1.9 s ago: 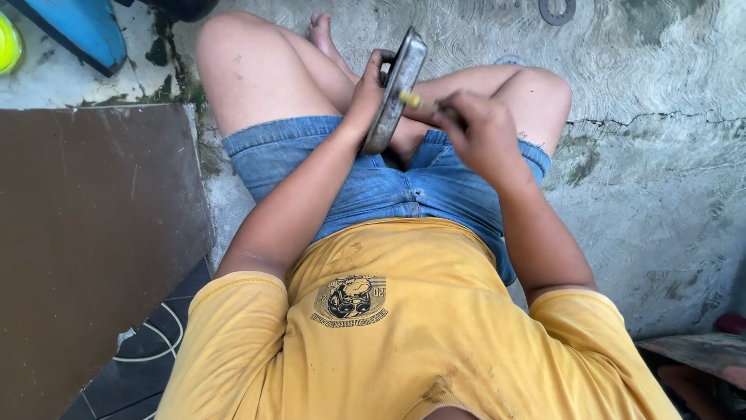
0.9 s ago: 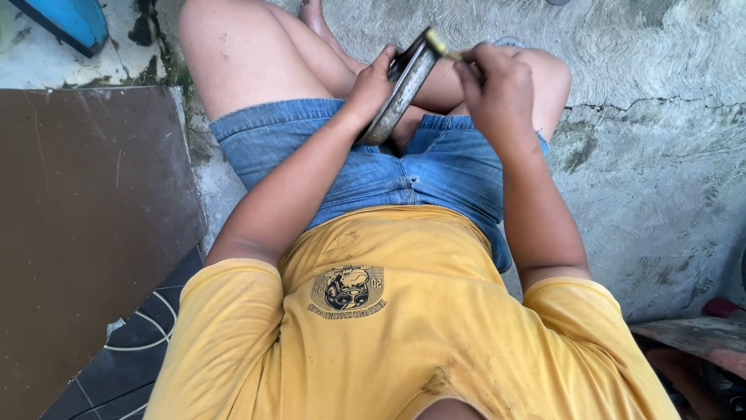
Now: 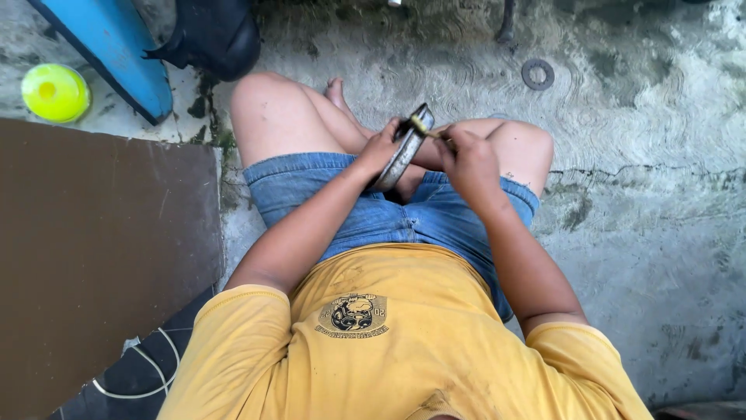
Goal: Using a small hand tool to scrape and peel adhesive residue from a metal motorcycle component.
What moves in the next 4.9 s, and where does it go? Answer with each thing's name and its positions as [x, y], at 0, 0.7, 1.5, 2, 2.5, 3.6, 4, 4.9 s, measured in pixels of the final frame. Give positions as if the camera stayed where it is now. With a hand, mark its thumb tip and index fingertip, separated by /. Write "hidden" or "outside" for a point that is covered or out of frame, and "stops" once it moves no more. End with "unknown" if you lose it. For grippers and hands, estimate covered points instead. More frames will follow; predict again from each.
small yellow brush: [436, 134] [414, 149] [437, 131] [441, 129] [423, 144] [450, 130] [454, 127] [458, 124]
left hand: [419, 136]/[401, 121] [400, 130]/[394, 120] [415, 148]/[404, 129] [419, 150]/[404, 126] [416, 145]/[405, 113] [403, 130]/[406, 101] [415, 133]/[408, 102] [415, 139]/[414, 113]
right hand: [437, 144]/[442, 138] [416, 158]/[422, 146] [436, 140]/[442, 134] [442, 136]/[448, 132] [417, 156]/[431, 152] [456, 143]/[451, 124] [459, 137]/[452, 120] [464, 129]/[459, 121]

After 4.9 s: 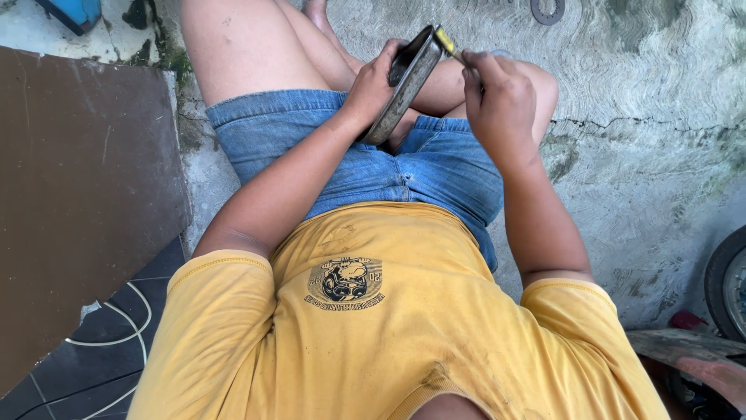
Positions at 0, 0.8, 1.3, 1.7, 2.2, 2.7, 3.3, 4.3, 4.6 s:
small yellow brush: [464, 62] [456, 62] [413, 117] [452, 56] [439, 68] [403, 114] [428, 88] [429, 102] [453, 69]
left hand: [407, 79]/[407, 45] [395, 73]/[401, 36] [387, 71]/[398, 37] [394, 71]/[398, 36] [388, 70]/[400, 34] [388, 58]/[398, 37] [403, 73]/[402, 39] [390, 73]/[398, 37] [416, 72]/[409, 33]
right hand: [471, 68]/[466, 57] [462, 74]/[458, 56] [421, 127]/[412, 111] [456, 66]/[455, 50] [444, 78]/[441, 61] [408, 125]/[402, 109] [430, 99]/[430, 83] [433, 114]/[427, 97] [454, 80]/[447, 62]

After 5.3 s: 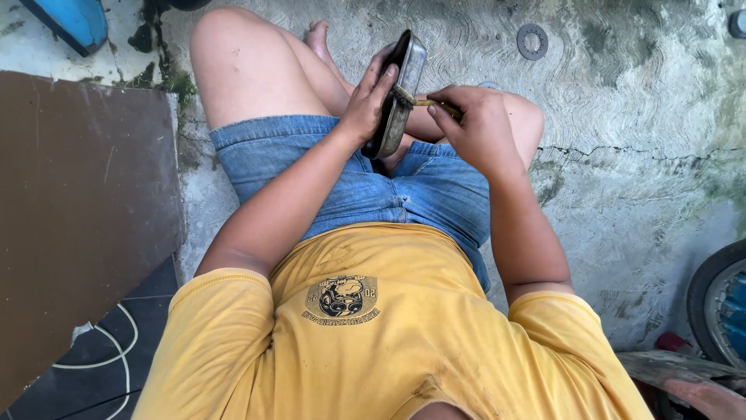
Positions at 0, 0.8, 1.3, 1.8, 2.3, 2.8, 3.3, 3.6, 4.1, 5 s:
oblong metal cover: [397, 94] [394, 92] [398, 99] [395, 103] [390, 100] [384, 103] [384, 102] [393, 103] [387, 99] [392, 105]
small yellow brush: [430, 104] [440, 89] [454, 77] [453, 84] [433, 96] [419, 109] [414, 121] [429, 104] [443, 87] [435, 93]
left hand: [393, 71]/[395, 46] [396, 73]/[391, 47] [401, 80]/[402, 56] [401, 85]/[400, 56] [395, 76]/[389, 57] [384, 79]/[383, 60] [381, 79]/[386, 62] [393, 79]/[399, 63] [387, 83]/[388, 56] [398, 87]/[397, 63]
right hand: [433, 112]/[431, 98] [442, 96]/[449, 89] [455, 81]/[463, 80] [452, 90]/[461, 89] [433, 107]/[442, 99] [419, 118]/[429, 115] [413, 124]/[422, 121] [429, 113]/[435, 103] [444, 94]/[454, 92] [435, 99]/[439, 91]

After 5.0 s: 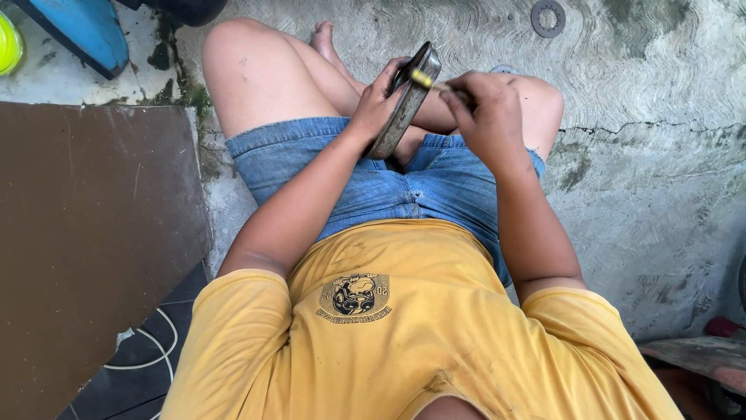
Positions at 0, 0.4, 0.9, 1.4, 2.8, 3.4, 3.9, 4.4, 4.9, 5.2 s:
small yellow brush: [446, 89] [442, 91] [465, 78] [482, 83] [469, 72] [459, 83] [462, 82] [459, 87] [458, 94] [444, 108]
left hand: [408, 84]/[407, 59] [410, 83]/[410, 57] [410, 85]/[411, 59] [415, 93]/[416, 68] [417, 93]/[418, 67] [411, 93]/[419, 70] [411, 94]/[417, 70] [410, 96]/[419, 70] [414, 90]/[416, 66] [409, 89]/[411, 65]
right hand: [446, 95]/[450, 86] [445, 98]/[448, 87] [467, 84]/[476, 84] [463, 87]/[469, 81] [459, 70]/[462, 62] [451, 86]/[460, 84] [453, 88]/[459, 82] [449, 94]/[456, 91] [451, 104]/[464, 101] [445, 119]/[451, 115]

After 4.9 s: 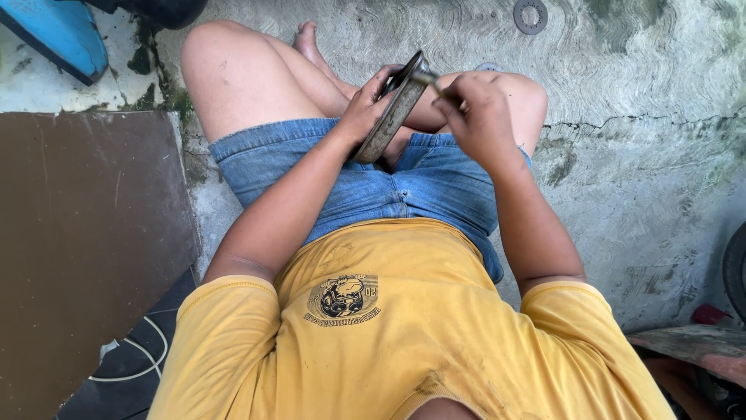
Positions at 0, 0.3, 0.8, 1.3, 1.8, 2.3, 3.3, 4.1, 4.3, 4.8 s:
small yellow brush: [443, 93] [430, 107] [436, 99] [438, 100] [419, 130] [434, 87] [400, 151] [407, 135] [423, 107] [426, 106]
left hand: [400, 90]/[402, 66] [395, 89]/[397, 65] [396, 83]/[399, 66] [395, 81]/[393, 64] [395, 82]/[391, 59] [390, 87]/[387, 62] [383, 84]/[380, 63] [386, 93]/[387, 67] [396, 95]/[391, 66] [395, 87]/[393, 71]
right hand: [437, 103]/[450, 100] [431, 118]/[437, 114] [430, 114]/[440, 107] [432, 110]/[438, 95] [419, 138]/[410, 130] [434, 98]/[425, 84] [401, 162]/[396, 152] [409, 138]/[407, 129] [434, 123]/[420, 94] [432, 121]/[420, 95]

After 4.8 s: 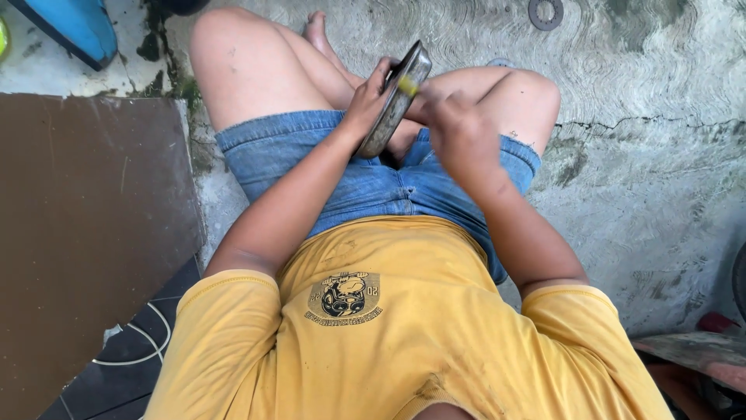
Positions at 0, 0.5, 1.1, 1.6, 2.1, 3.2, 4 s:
small yellow brush: [431, 99] [418, 119] [446, 80] [415, 113] [421, 107] [415, 119] [390, 169]
left hand: [400, 80]/[398, 63] [395, 75]/[398, 66] [397, 75]/[397, 64] [392, 72]/[380, 57] [389, 73]/[384, 58] [389, 67]/[392, 60] [387, 66]/[383, 56]
right hand: [437, 114]/[425, 87] [419, 128]/[408, 103] [448, 84]/[443, 61] [420, 122]/[404, 96] [431, 119]/[417, 90] [425, 131]/[408, 108] [396, 182]/[380, 168]

